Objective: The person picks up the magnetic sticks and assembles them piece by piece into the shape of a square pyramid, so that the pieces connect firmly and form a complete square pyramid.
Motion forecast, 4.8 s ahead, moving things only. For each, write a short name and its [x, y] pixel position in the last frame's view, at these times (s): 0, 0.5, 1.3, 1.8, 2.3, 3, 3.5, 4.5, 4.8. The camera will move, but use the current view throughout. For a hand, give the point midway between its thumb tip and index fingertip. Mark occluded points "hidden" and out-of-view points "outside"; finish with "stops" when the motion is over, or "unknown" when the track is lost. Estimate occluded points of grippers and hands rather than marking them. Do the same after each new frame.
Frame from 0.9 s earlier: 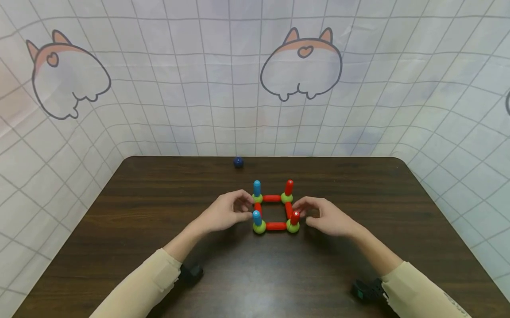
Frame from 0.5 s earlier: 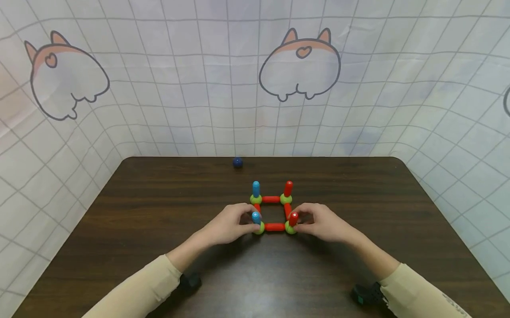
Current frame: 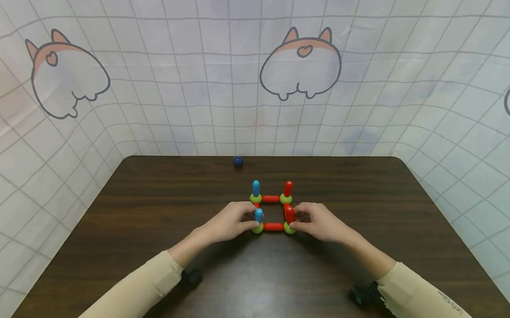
red magnetic stick: [290, 216] [287, 213] [281, 211] stops
light blue magnetic stick: [256, 188] [256, 188] [256, 188] [256, 188] [258, 187] [262, 194] [264, 199] stops
red magnetic stick: [288, 188] [288, 188] [288, 188] [288, 188] [287, 188] [281, 193] [277, 198] stops
left hand: [259, 221] [260, 214] [264, 212] [251, 191] [259, 188] [262, 194] [265, 198] [258, 186] [235, 168]
right hand: [288, 220] [284, 216] [279, 213] [289, 191] [285, 189] [279, 193] [277, 197] [281, 196] [287, 196]

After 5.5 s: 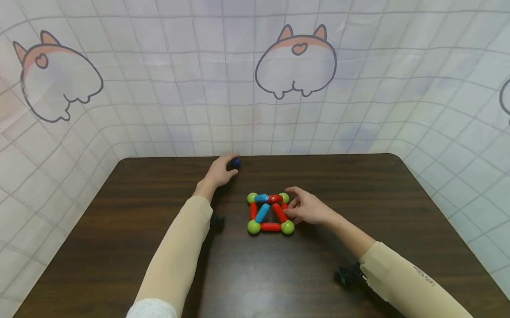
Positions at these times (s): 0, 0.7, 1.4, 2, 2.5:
dark blue magnetic ball: [236, 163] [237, 175] [244, 181] [262, 191] [268, 199]
left hand: [238, 161] [240, 174] [246, 180] [264, 191] [271, 199]

